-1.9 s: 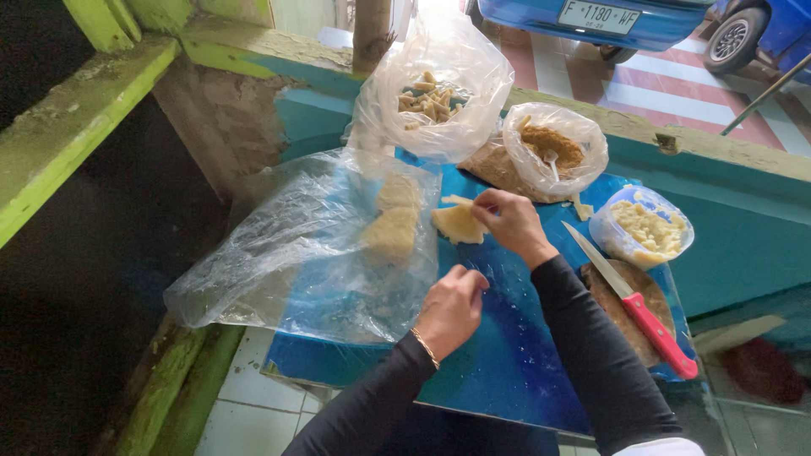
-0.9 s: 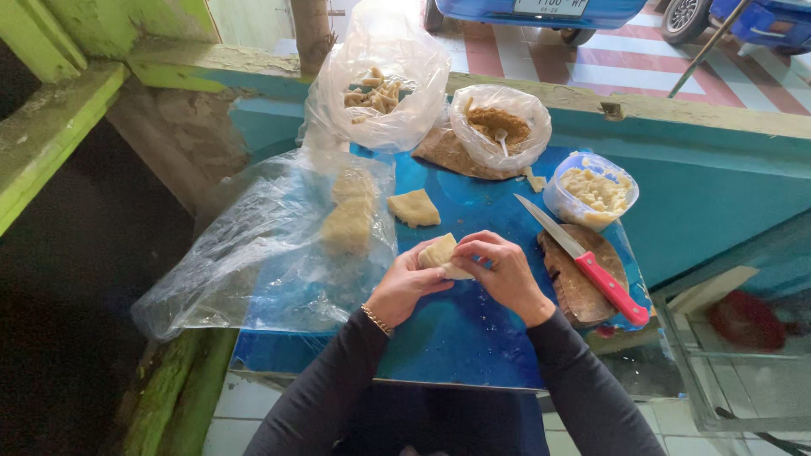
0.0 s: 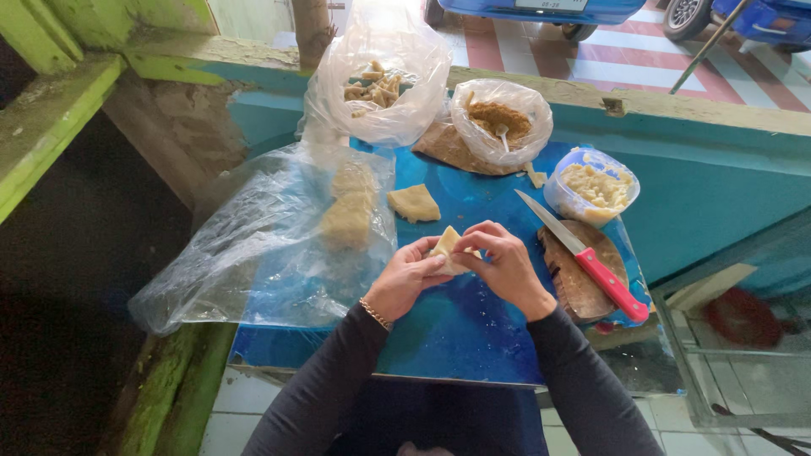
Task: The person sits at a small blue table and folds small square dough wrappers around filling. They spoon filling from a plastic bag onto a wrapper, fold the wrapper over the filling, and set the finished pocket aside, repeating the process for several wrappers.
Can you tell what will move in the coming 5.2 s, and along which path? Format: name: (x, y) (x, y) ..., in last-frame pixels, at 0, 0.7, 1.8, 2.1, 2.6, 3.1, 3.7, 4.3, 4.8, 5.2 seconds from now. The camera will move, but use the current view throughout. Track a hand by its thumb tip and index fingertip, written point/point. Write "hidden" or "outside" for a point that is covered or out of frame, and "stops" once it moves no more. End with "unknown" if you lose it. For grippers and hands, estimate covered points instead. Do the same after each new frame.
small stack of dough wrappers: (449, 250) (448, 253) (443, 258) (426, 234) (429, 234) (445, 244) (452, 261) (451, 260) (455, 264) (458, 264)
single thin dough wrapper: hidden hidden (489, 231) (477, 241) (454, 260) (470, 266) hidden hidden hidden hidden
left hand: (441, 256)/(452, 240) (448, 270)/(451, 234) (433, 263)/(440, 238) (416, 241)/(417, 215) (420, 241)/(420, 217) (434, 252)/(438, 227) (453, 279)/(459, 235) (447, 275)/(453, 233) (457, 270)/(462, 236) (451, 275)/(464, 235)
right hand: (455, 259)/(457, 248) (460, 253)/(460, 247) (497, 223)/(495, 221) (459, 253)/(467, 247) (473, 286)/(465, 267) (498, 278)/(494, 265) (463, 268)/(462, 258) (458, 277)/(461, 262) (474, 269)/(471, 266) (471, 270)/(466, 261)

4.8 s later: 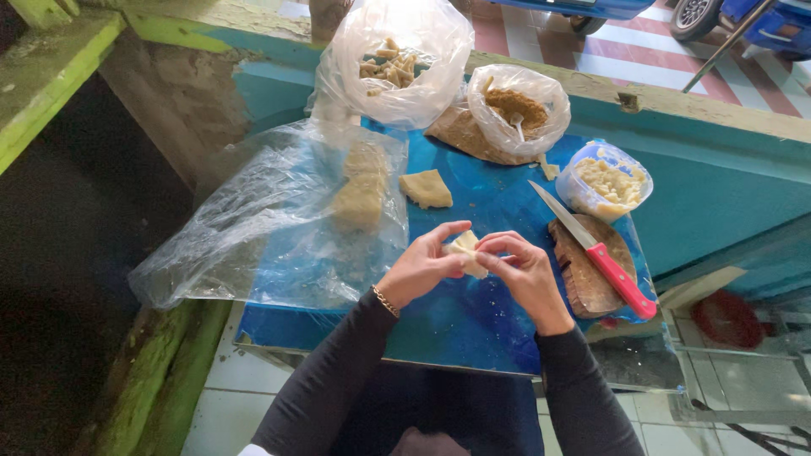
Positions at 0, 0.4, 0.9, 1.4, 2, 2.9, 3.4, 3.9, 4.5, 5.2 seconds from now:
small stack of dough wrappers: (465, 252) (468, 253) (469, 255) (466, 256) (469, 252) (468, 250) (466, 248) (468, 243) (464, 245) (436, 218)
single thin dough wrapper: hidden hidden hidden hidden hidden hidden hidden hidden (485, 238) (523, 235)
left hand: (466, 258)/(471, 224) (459, 263)/(474, 223) (459, 267)/(470, 212) (469, 249)/(472, 231) (466, 257)/(467, 222) (473, 254)/(474, 227) (470, 256)/(470, 226) (469, 249)/(463, 243) (452, 232)/(454, 234) (416, 207)/(419, 208)
right hand: (483, 258)/(480, 255) (481, 259)/(476, 250) (482, 251)/(480, 246) (477, 260)/(474, 253) (485, 248)/(479, 249) (485, 248)/(474, 253) (483, 253)/(475, 253) (479, 253)/(476, 251) (504, 238)/(493, 234) (531, 228)/(537, 224)

